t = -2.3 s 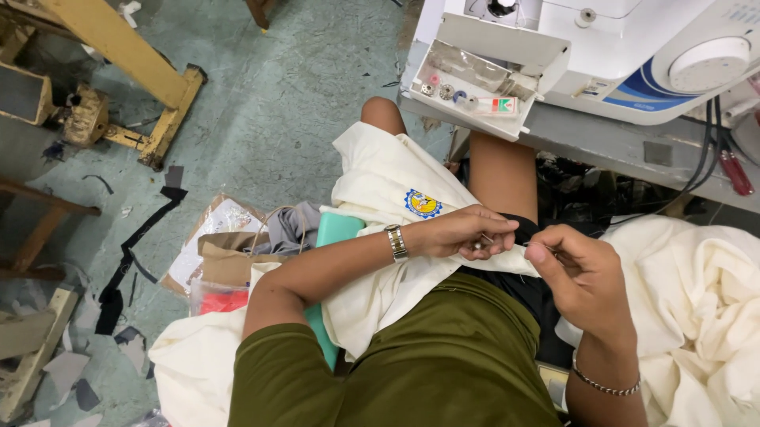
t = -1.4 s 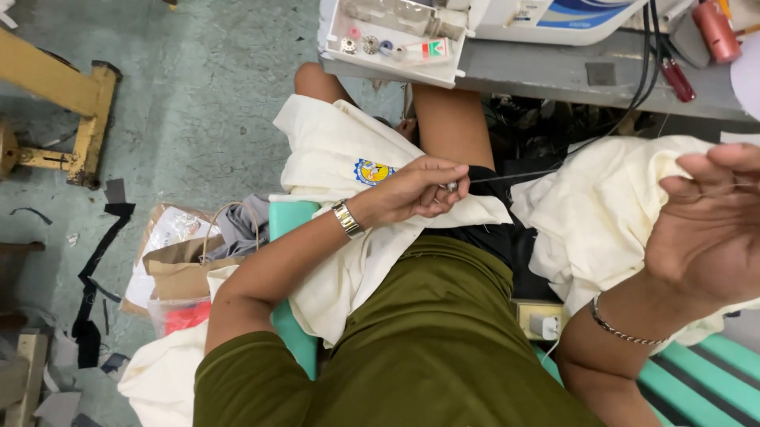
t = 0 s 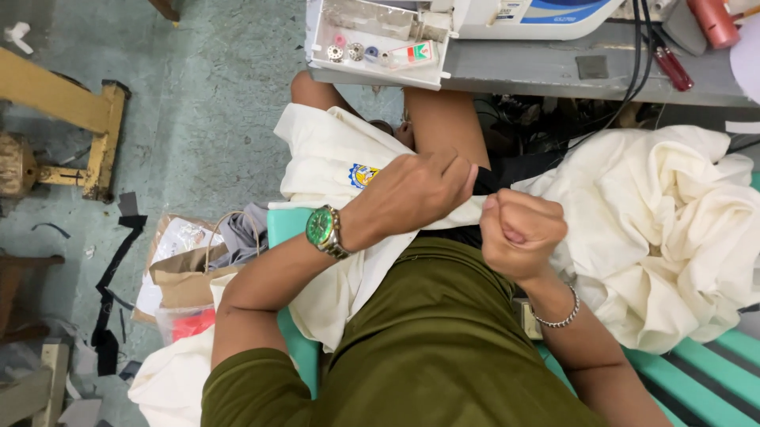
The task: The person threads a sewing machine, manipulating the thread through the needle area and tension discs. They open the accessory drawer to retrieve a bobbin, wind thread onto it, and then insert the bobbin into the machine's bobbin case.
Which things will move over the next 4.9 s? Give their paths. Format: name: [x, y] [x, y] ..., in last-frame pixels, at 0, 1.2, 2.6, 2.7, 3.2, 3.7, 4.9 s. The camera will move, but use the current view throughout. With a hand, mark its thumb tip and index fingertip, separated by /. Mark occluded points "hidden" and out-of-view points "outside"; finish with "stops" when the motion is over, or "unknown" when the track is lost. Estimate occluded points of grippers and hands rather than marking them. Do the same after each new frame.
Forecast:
white plastic accessory tray: [379, 43] [379, 47] [373, 44] [372, 45] [373, 40] [364, 43] [373, 7]
left hand: [471, 174]/[448, 183] [355, 32]/[330, 12] [346, 64]/[316, 3] [346, 61]/[316, 5] [339, 40]/outside [341, 41]/outside [340, 26]/outside
right hand: [491, 191]/[521, 246] [534, 156]/[527, 144] unknown

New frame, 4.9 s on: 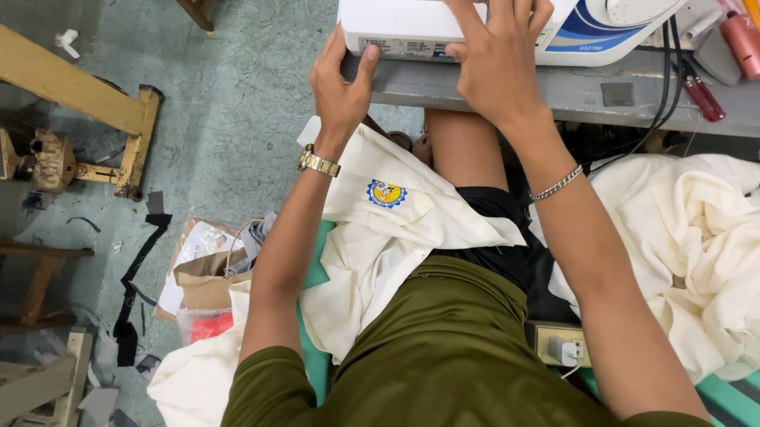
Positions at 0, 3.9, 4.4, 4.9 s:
white plastic accessory tray: [406, 26] [444, 18] stops

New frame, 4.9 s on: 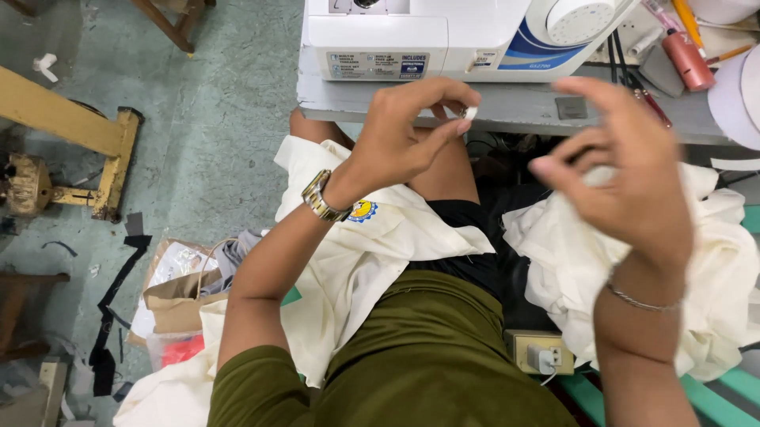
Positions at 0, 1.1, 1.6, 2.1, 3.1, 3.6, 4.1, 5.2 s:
bobbin wound with white thread: [470, 113] [331, 78] [365, 95] [399, 109] [382, 73] hidden hidden [359, 1]
left hand: [470, 119]/[476, 106] [336, 81]/[337, 66] [368, 97]/[367, 85] [402, 117]/[405, 102] [387, 77]/[387, 62] [367, 10]/[375, 17] [369, 16]/[369, 10] [362, 8]/outside

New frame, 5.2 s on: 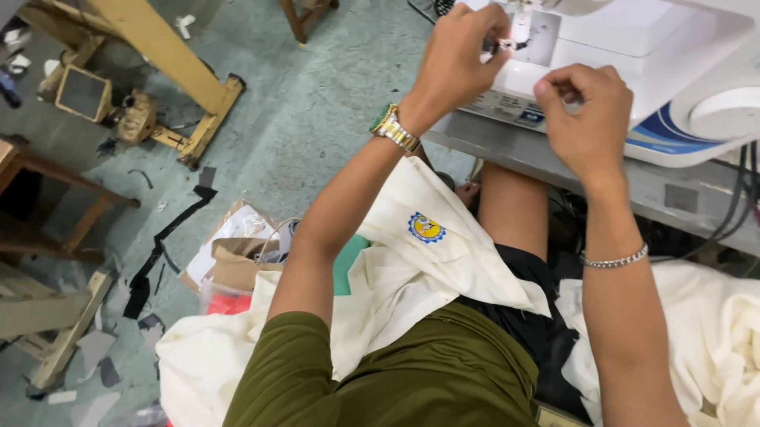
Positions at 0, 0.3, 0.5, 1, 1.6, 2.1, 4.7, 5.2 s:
left hand: [504, 51]/[502, 39] [508, 52]/[498, 44] [509, 53]/[500, 43] [513, 46]/[501, 38] [510, 42]/[500, 39] [495, 56]/[501, 46] [516, 12]/[521, 6] outside/[501, 2]
right hand: [539, 84]/[538, 93] [538, 85]/[538, 96] [537, 85]/[537, 97] [538, 88]/[537, 98] [538, 88]/[539, 100] [534, 90]/[536, 100] [534, 128]/[532, 114] [532, 136]/[528, 117]

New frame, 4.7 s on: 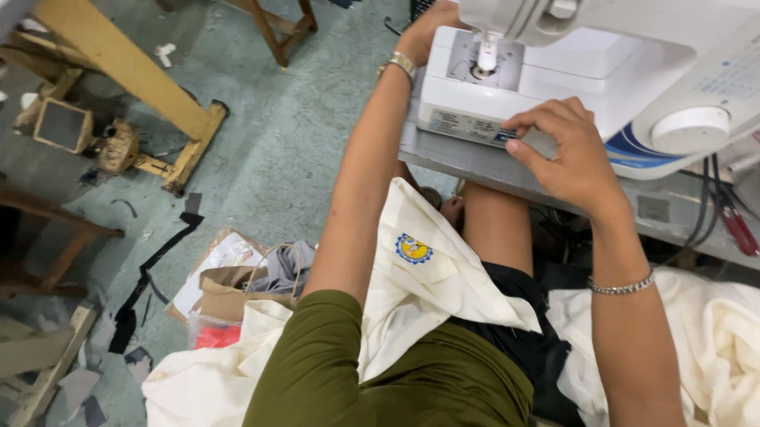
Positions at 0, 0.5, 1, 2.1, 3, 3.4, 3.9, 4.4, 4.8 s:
clear square bobbin cover plate: [653, 209] [653, 209] [653, 209] [530, 156] [480, 80] [481, 76] stops
left hand: [485, 34]/[489, 28] [466, 21]/[471, 24] [380, 92]/[383, 91] [491, 154]/[498, 120] [470, 82]/[475, 72] [475, 73]/[475, 74] [480, 72]/[477, 66] [479, 73]/[470, 56] [477, 82]/[472, 60]
right hand: [508, 144]/[505, 130] [507, 151]/[502, 133] [663, 219]/[666, 210] [534, 153]/[546, 141] [489, 84]/[489, 77] [491, 82]/[486, 75] [491, 78]/[488, 75] [484, 85]/[490, 80] [490, 75]/[490, 82]

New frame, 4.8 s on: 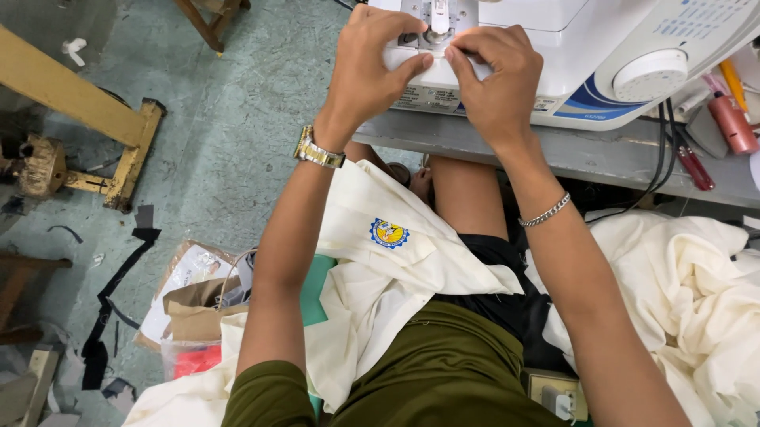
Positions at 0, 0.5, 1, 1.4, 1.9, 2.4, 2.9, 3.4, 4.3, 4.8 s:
left hand: [434, 55]/[426, 30] [424, 43]/[422, 37] [413, 50]/[410, 4] [412, 43]/outside [397, 42]/[401, 6] [393, 43]/[393, 10] [396, 50]/[397, 20] [549, 271]/[566, 254] outside outside
right hand: [448, 46]/[448, 54] [450, 55]/[445, 48] [446, 47]/[462, 7] [444, 43]/[462, 14] [462, 76]/[473, 42] [458, 84]/[471, 45] [465, 87]/[476, 48] [464, 81]/[480, 50] [467, 81]/[484, 43] [465, 81]/[482, 42]

